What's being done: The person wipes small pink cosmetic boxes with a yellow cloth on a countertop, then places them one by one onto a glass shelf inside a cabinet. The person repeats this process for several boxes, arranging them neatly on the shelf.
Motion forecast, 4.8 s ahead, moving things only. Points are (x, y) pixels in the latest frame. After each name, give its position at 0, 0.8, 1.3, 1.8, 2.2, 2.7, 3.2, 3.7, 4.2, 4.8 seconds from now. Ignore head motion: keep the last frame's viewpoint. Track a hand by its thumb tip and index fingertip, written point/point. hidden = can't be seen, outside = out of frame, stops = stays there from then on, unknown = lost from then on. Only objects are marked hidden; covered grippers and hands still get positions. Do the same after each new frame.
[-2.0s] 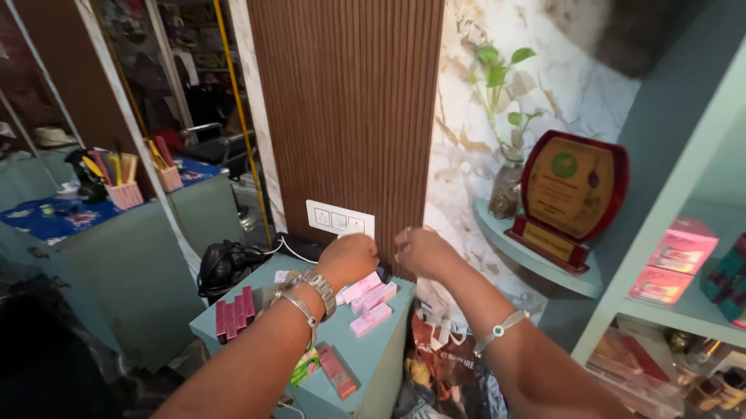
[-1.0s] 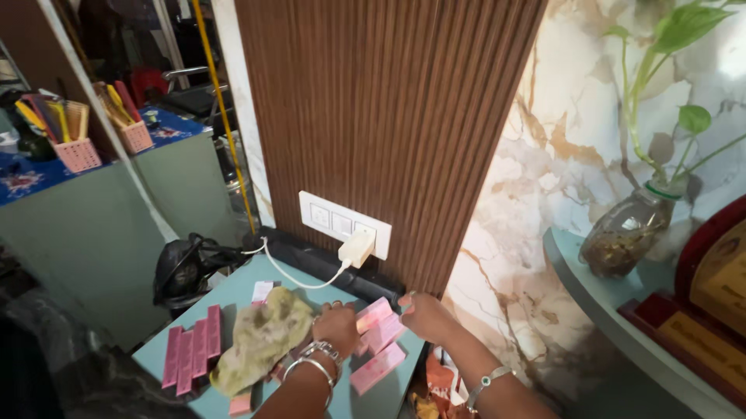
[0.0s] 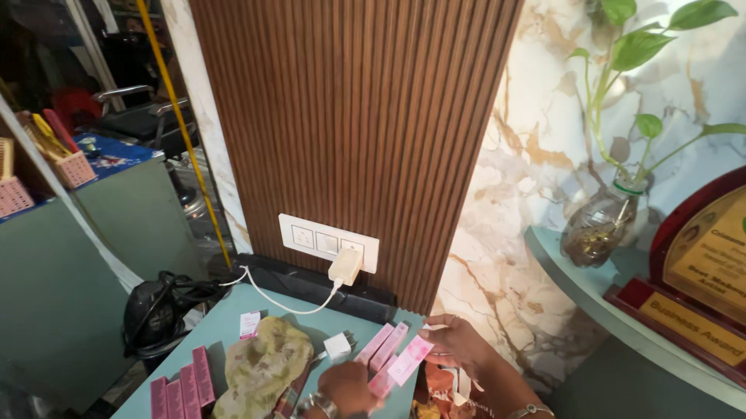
first pair of light pink floral boxes: (407, 362) (385, 366) (383, 357) (379, 329) (374, 287) (387, 237) (400, 237) outside hidden outside
left hand: (378, 405)/(360, 378) (367, 346)/(369, 327) (379, 331)/(375, 322) (378, 310)/(378, 314) (374, 297)/(370, 277) (383, 255)/(378, 227) (394, 268)/(395, 232) outside unknown
right hand: (421, 332)/(423, 324) (403, 325)/(401, 324) (390, 316)/(386, 317) (385, 312)/(391, 289) (376, 285)/(369, 286) (387, 244)/(381, 244) (396, 255)/(393, 235) outside unknown

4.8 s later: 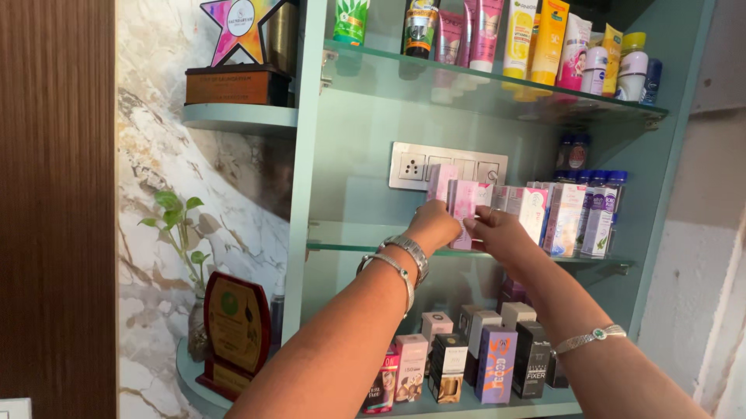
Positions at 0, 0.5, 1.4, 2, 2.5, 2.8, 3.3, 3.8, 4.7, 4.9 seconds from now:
left hand: (456, 227)/(448, 217) (449, 233)/(443, 223) (461, 241)/(443, 232) (458, 241)/(445, 231) (449, 240)/(441, 232) (412, 244)/(406, 219) (150, 336)/(162, 305) outside outside outside
right hand: (468, 220)/(467, 215) (464, 238)/(469, 212) (464, 240)/(465, 222) (463, 243)/(464, 226) (482, 232)/(491, 209) (424, 230)/(421, 212) (179, 314)/(178, 298) outside outside outside

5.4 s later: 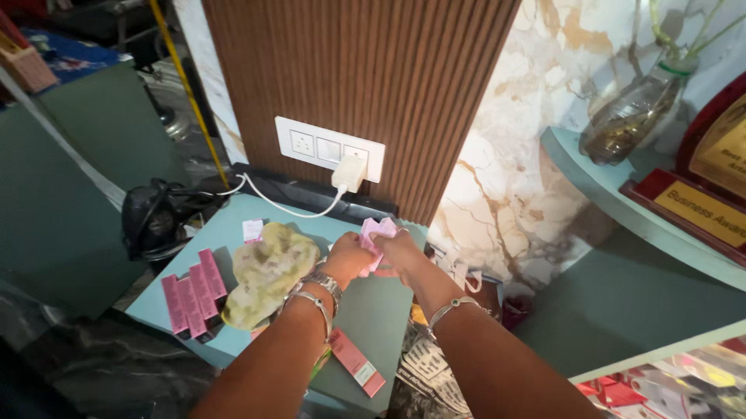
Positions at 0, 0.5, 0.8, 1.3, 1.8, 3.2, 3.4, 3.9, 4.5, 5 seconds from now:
second pair of light pink floral boxes: (377, 240) (355, 236) (355, 240) (354, 232) (359, 241) (422, 189) (498, 161) hidden hidden hidden
left hand: (378, 252)/(367, 242) (353, 254)/(350, 228) (352, 256)/(348, 235) (335, 255)/(339, 236) (336, 263)/(348, 238) (414, 212)/(416, 177) (483, 191)/(485, 147) outside unknown
right hand: (373, 234)/(378, 235) (350, 240)/(357, 226) (354, 241)/(355, 233) (371, 224)/(374, 215) (374, 216)/(371, 218) (420, 188)/(418, 174) (499, 160)/(496, 133) unknown

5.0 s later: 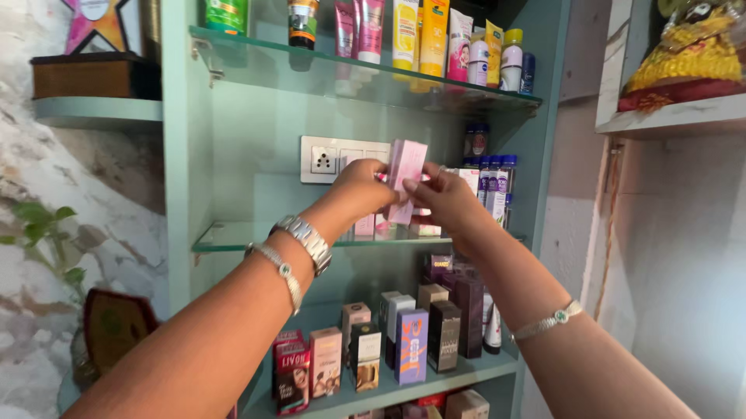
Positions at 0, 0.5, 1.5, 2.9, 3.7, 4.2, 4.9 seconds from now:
second pair of light pink floral boxes: (404, 180) (398, 199) (392, 213) (395, 203) (383, 196) stops
left hand: (401, 197)/(399, 181) (387, 213)/(376, 203) (375, 233)/(366, 207) (377, 215)/(370, 199) (368, 212)/(354, 187) (366, 224)/(356, 221) (368, 208)/(349, 222)
right hand: (408, 184)/(401, 177) (389, 202)/(382, 191) (383, 226)/(386, 202) (389, 217)/(391, 193) (378, 223)/(384, 185) (375, 227)/(378, 191) (378, 214)/(389, 192)

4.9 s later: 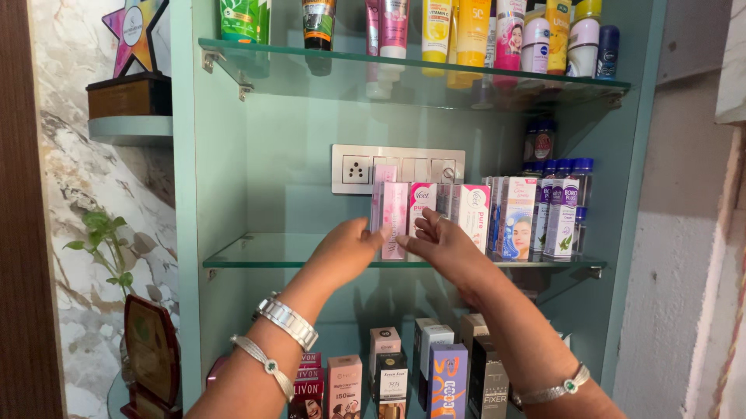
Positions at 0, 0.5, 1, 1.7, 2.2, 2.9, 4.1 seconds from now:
left hand: (390, 230)/(373, 245) (372, 171)/(393, 198) (378, 172)/(387, 201) (380, 186)/(371, 212) (316, 247)/(309, 230) outside outside
right hand: (403, 237)/(426, 210) (410, 241)/(398, 239) (407, 241)/(391, 231) (422, 238)/(429, 205) (328, 257)/(326, 234) outside outside

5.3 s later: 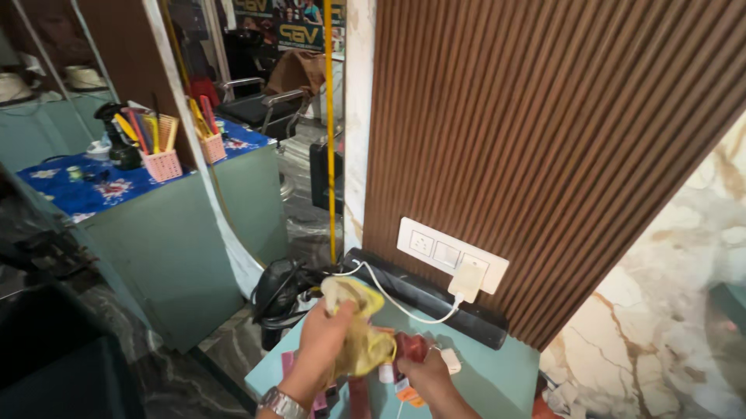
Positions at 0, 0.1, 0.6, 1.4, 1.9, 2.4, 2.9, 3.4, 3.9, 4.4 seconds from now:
yellow cloth: (357, 326) (371, 339) (365, 293) (369, 276) (360, 262) (371, 268) (355, 254) (368, 255) (367, 272) (354, 295)
dusky rose cosmetic box: (411, 348) (395, 352) (382, 326) (408, 329) (388, 305) (385, 282) (383, 263) (390, 279) (394, 307) (401, 362)
left hand: (349, 303)/(354, 301) (371, 324)/(369, 313) (360, 285)/(367, 287) (393, 281)/(373, 273) (357, 256)/(375, 264) (400, 264)/(407, 267) (366, 241)/(366, 237) (379, 246)/(374, 240) (375, 271)/(379, 273) (331, 274)/(355, 283)
right hand: (395, 356)/(404, 345) (396, 346)/(392, 347) (383, 319)/(368, 311) (402, 280)/(385, 297) (383, 287)/(373, 284) (387, 273)/(385, 254) (372, 282)/(377, 266) (375, 297)/(386, 262) (391, 307)/(398, 299) (398, 375)/(391, 335)

